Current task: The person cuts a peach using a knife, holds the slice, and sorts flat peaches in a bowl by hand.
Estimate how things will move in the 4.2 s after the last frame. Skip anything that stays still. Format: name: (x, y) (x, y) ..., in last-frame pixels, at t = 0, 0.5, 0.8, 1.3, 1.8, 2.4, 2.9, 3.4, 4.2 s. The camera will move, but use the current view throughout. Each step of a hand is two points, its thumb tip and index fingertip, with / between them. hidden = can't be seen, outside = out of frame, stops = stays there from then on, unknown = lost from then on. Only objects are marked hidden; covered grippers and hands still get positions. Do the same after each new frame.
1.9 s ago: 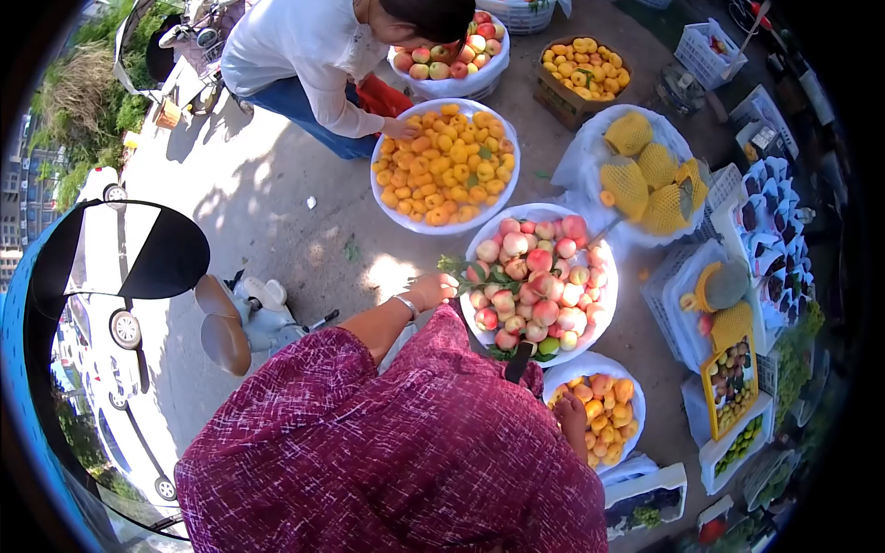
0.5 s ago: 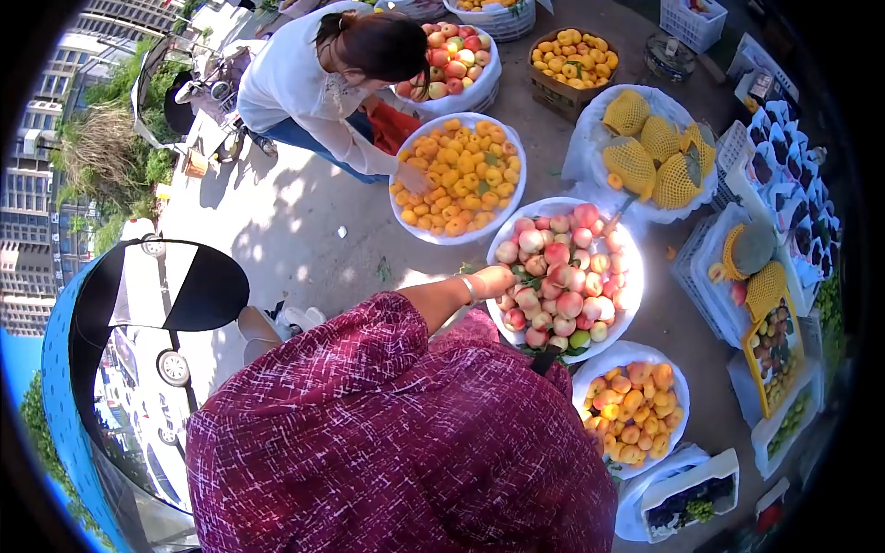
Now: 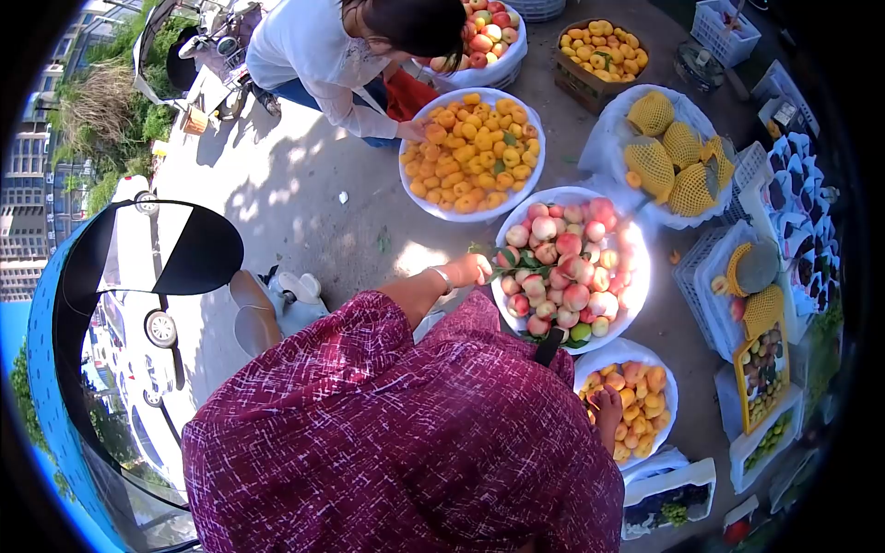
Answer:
yellow flat peach: hidden hidden hidden hidden hidden hidden (466, 175) (460, 195) (438, 209)
left hand: (480, 275)/(490, 274) (481, 281)/(493, 281) (480, 285)/(493, 285) (482, 285)/(498, 283) (472, 317)/(469, 306) (464, 299)/(463, 300) (464, 298)/(463, 300) (428, 223)/(444, 224) (426, 197)/(434, 198)
right hand: (604, 392)/(604, 385) (593, 401)/(594, 397) (593, 400)/(593, 395) (588, 405)/(588, 401) (574, 348)/(574, 345) (464, 206)/(468, 188) (478, 161)/(465, 164) (471, 183)/(465, 185) (483, 186)/(484, 171)

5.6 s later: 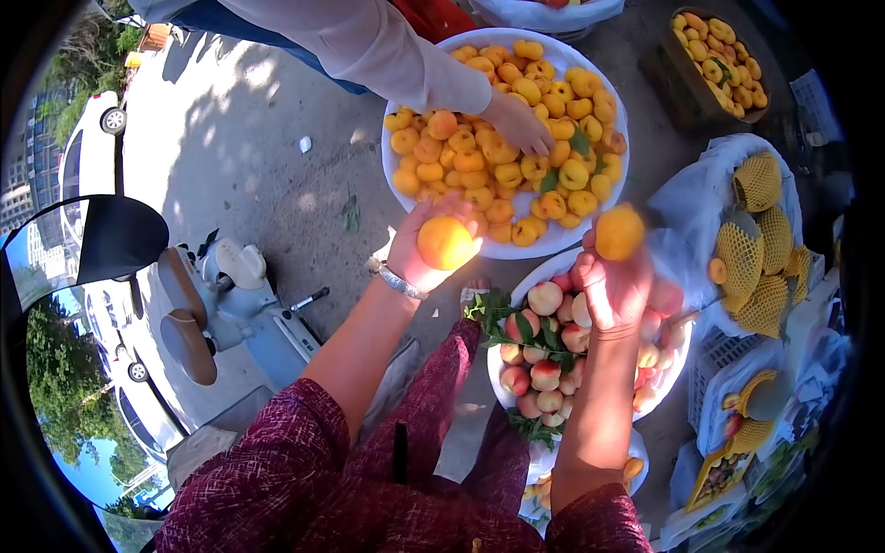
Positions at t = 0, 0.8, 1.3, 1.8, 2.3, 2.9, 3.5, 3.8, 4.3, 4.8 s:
yellow flat peach: (445, 242) (506, 280) (498, 307) (488, 349) (453, 323) (496, 246) (481, 261) (478, 256) (502, 247) (511, 252)
yellow flat peach: (618, 232) (537, 235) (525, 270) (524, 337) (446, 270) (498, 204) (483, 223) (480, 219) (505, 205) (516, 202)
yellow flat peach: hidden hidden hidden hidden hidden hidden (574, 170) (581, 176) (643, 203) (558, 222)
left hand: (428, 201)/(455, 196) (519, 242)/(535, 237) (520, 292)/(535, 267) (516, 357)/(534, 313) (432, 286)/(460, 268) (493, 209)/(509, 217) (474, 224)/(488, 227) (467, 219)/(484, 222) (488, 206)/(517, 208) (492, 190)/(547, 204)
right hand: (641, 242)/(619, 213) (542, 236)/(551, 220) (513, 269)/(528, 249) (540, 291)/(530, 285) (603, 382)/(661, 341) (493, 285)/(502, 254) (573, 181)/(582, 167) (594, 178)/(591, 172) (651, 207)/(644, 202) (561, 247)/(565, 222)

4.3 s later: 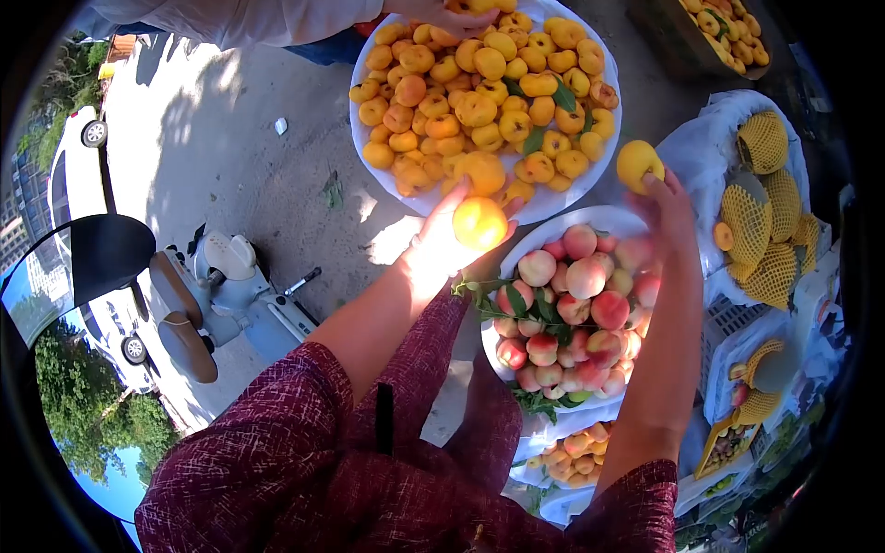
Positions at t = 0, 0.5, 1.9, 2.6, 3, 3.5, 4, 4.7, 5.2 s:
yellow flat peach: (478, 223) (485, 230) (411, 221) (426, 219) (442, 199) (444, 188) (430, 216) (398, 187) (398, 194)
yellow flat peach: (478, 174) (487, 172) (400, 175) (415, 170) (430, 153) (429, 142) (407, 175) (371, 150) (373, 156)
yellow flat peach: (639, 166) (538, 192) (430, 195) (449, 191) (467, 169) (466, 155) (449, 182) (413, 154) (415, 161)
yellow flat peach: hidden hidden (498, 117) (605, 127) (603, 146) (493, 164) (472, 193) (466, 191) (468, 180)
left hand: (458, 178)/(494, 177) (458, 161)/(525, 172) (384, 179)/(433, 170) (401, 170)/(450, 170) (408, 153)/(460, 148) (409, 142)/(460, 132) (392, 183)/(426, 167) (353, 157)/(398, 137) (356, 162)/(393, 145)
right hand: (649, 171)/(641, 164) (544, 220)/(546, 193) (513, 150)/(517, 113) (636, 146)/(607, 125) (626, 154)/(607, 141) (506, 188)/(513, 175) (477, 214)/(495, 199) (472, 206)/(475, 187) (483, 179)/(481, 174)

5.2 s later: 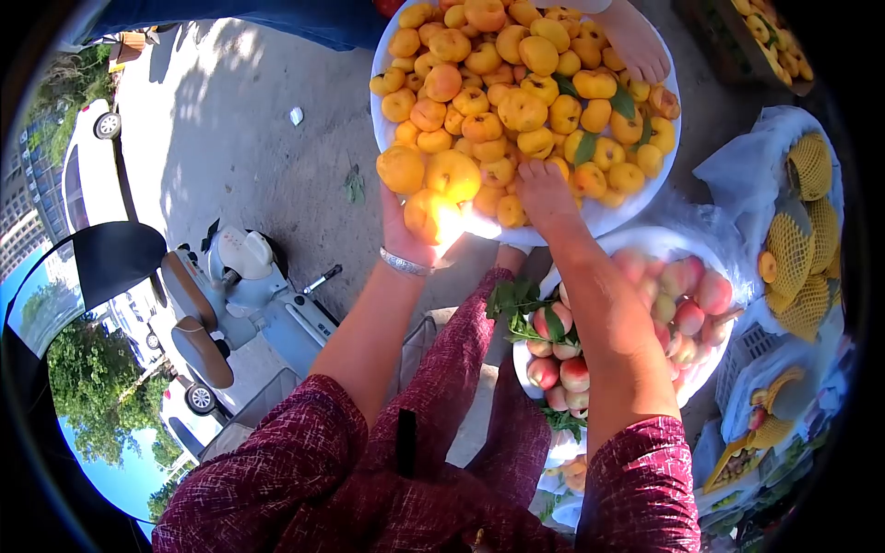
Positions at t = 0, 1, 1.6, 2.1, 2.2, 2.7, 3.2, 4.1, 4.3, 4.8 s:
yellow flat peach: (431, 216) (439, 211) (463, 205) (465, 180) (467, 176) (467, 141) (521, 168) (581, 119) (585, 123) (594, 117)
yellow flat peach: (401, 169) (412, 163) (441, 155) (441, 132) (443, 125) (445, 92) (510, 94) hidden hidden hidden
yellow flat peach: (452, 176) (462, 173) (488, 170) (490, 147) (491, 142) (492, 108) (529, 113) (571, 73) (569, 76) (565, 82)
yellow flat peach: (552, 171) (593, 159) (607, 120) (609, 88) (613, 73) (597, 52) (604, 55) stops
yellow flat peach: hidden hidden hidden hidden hidden hidden (563, 146) (634, 91) stops
left hand: (380, 175)/(425, 154) (391, 165)/(441, 150) (421, 156)/(473, 145) (416, 132)/(469, 122) (416, 128)/(468, 119) (417, 95)/(470, 93) (501, 104)/(543, 112) (576, 69)/(572, 73) (574, 75)/(561, 81) (573, 98)/(573, 104)
right hand: (527, 192)/(524, 184) (609, 180)/(589, 157) (600, 136)/(648, 109) (602, 92)/(649, 75) (601, 76)/(653, 62) (591, 56)/(623, 31) (569, 155)/(567, 143) (627, 132)/(631, 130) (610, 158)/(610, 151) (611, 178)/(610, 169)

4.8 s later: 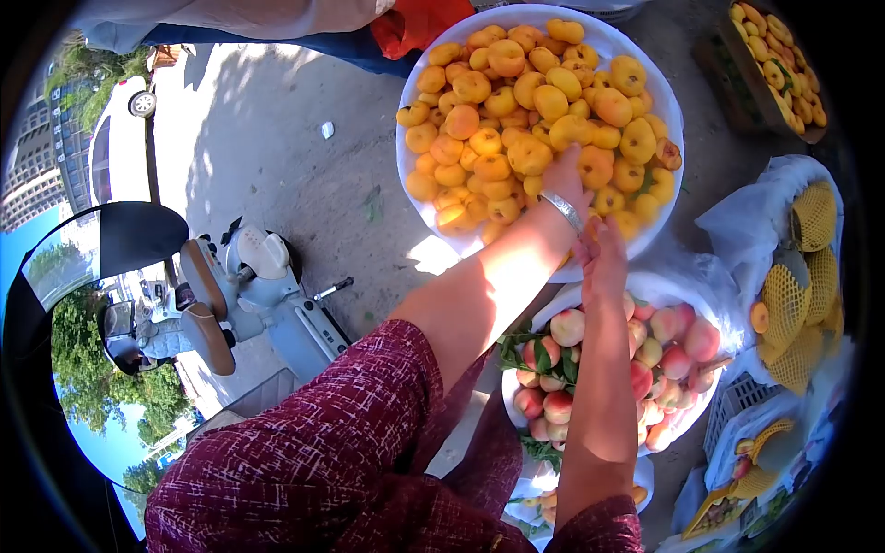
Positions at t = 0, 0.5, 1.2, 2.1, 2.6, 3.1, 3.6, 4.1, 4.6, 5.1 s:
left hand: (576, 147)/(577, 152) (454, 127)/(437, 115) (482, 181)/(483, 154) (476, 245)/(478, 230) (488, 199)/(502, 174) (478, 247)/(481, 222) (482, 238)/(490, 218) (509, 218)/(507, 192) (553, 226)/(536, 200) (553, 225)/(537, 200)
right hand: (603, 224)/(606, 215) (538, 167)/(529, 134) (524, 270)/(531, 236) (524, 185)/(538, 157) (528, 182)/(534, 160) (571, 263)/(585, 233) (568, 270)/(571, 244) (569, 271)/(571, 246) (586, 274)/(582, 246) (591, 273)/(612, 244)

